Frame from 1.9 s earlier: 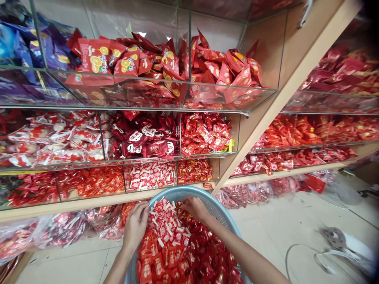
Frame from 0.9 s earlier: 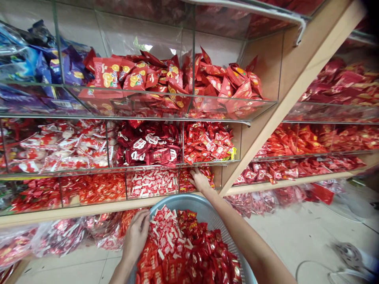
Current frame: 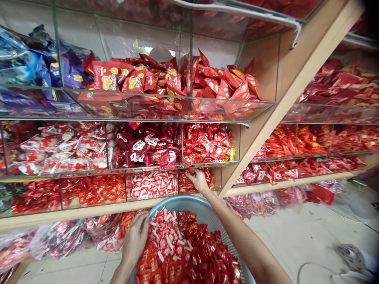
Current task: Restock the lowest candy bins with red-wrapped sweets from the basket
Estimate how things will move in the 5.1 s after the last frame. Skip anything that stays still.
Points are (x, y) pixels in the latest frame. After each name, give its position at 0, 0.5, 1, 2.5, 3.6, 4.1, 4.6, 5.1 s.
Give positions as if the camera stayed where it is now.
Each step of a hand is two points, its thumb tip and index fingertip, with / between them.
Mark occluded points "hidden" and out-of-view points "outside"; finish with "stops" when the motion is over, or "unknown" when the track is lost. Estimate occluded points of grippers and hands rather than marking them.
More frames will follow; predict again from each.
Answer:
red and gold wrapped sweets: (191, 172) (192, 207) (184, 212) hidden hidden hidden hidden hidden
red and gold wrapped sweets: hidden hidden hidden hidden hidden (192, 180) (196, 197) (202, 215)
right hand: (187, 174)/(188, 171) (191, 210)/(194, 210) (180, 212)/(184, 214) (192, 184)/(192, 173) (194, 179)/(192, 174) (189, 179)/(193, 183) (198, 195)/(198, 194) (204, 221)/(200, 214)

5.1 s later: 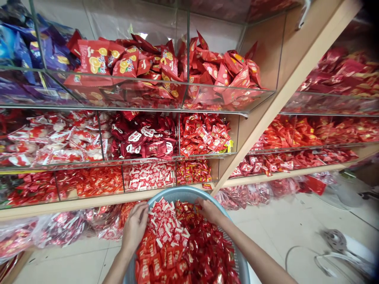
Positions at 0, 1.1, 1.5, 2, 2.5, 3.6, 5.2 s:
red and gold wrapped sweets: hidden hidden hidden hidden (189, 169) (193, 206) hidden
right hand: (201, 210)/(196, 204) (187, 182)/(190, 177) (183, 173)/(189, 175) (182, 183)/(183, 176) (186, 172)/(186, 169) (194, 215)/(193, 211) unknown

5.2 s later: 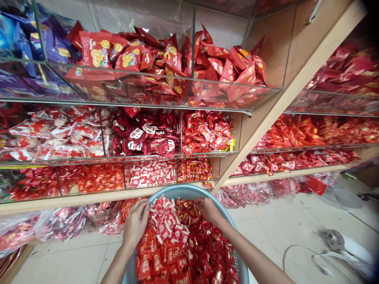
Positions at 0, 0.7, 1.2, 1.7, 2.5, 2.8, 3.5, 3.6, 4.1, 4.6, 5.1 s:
red and gold wrapped sweets: hidden hidden hidden (184, 174) (186, 193) (187, 199) (181, 207) (181, 206) (183, 200) hidden hidden

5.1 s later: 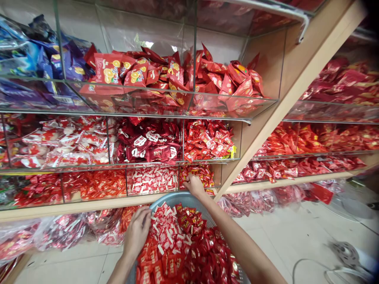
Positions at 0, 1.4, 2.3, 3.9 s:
red and gold wrapped sweets: hidden hidden (192, 188) (181, 209)
right hand: (186, 183)/(187, 181) (184, 174)/(180, 168) (187, 191)/(187, 192) (184, 217)/(184, 212)

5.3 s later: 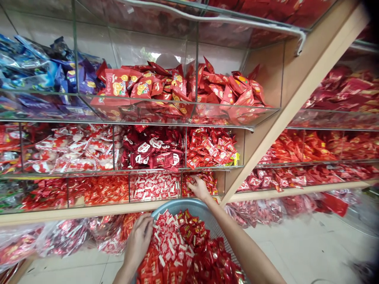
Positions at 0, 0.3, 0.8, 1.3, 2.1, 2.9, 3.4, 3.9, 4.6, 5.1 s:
red and gold wrapped sweets: (191, 181) (198, 191) (187, 215) (186, 213) hidden hidden hidden hidden hidden hidden
red and gold wrapped sweets: hidden hidden hidden hidden hidden hidden hidden hidden (193, 190) (203, 225)
right hand: (187, 182)/(188, 179) (199, 188)/(199, 190) (187, 212)/(189, 215) (184, 211)/(186, 210) unknown

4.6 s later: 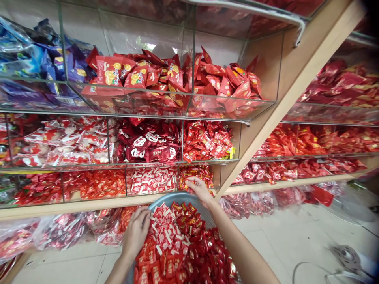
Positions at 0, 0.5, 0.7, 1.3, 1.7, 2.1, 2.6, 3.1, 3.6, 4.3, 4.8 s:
red and gold wrapped sweets: (189, 183) (199, 217) (195, 217) hidden hidden hidden hidden hidden hidden hidden hidden
red and gold wrapped sweets: hidden hidden hidden hidden hidden hidden hidden hidden (188, 181) (200, 201) (200, 212)
right hand: (187, 182)/(187, 181) (197, 218)/(197, 215) (194, 221)/(195, 216) (207, 220)/(204, 211) (208, 218)/(201, 213) (206, 212)/(201, 209) (197, 184)/(200, 180) (194, 187)/(191, 183) (186, 188)/(188, 186) (199, 202)/(202, 205) (198, 216)/(204, 218)

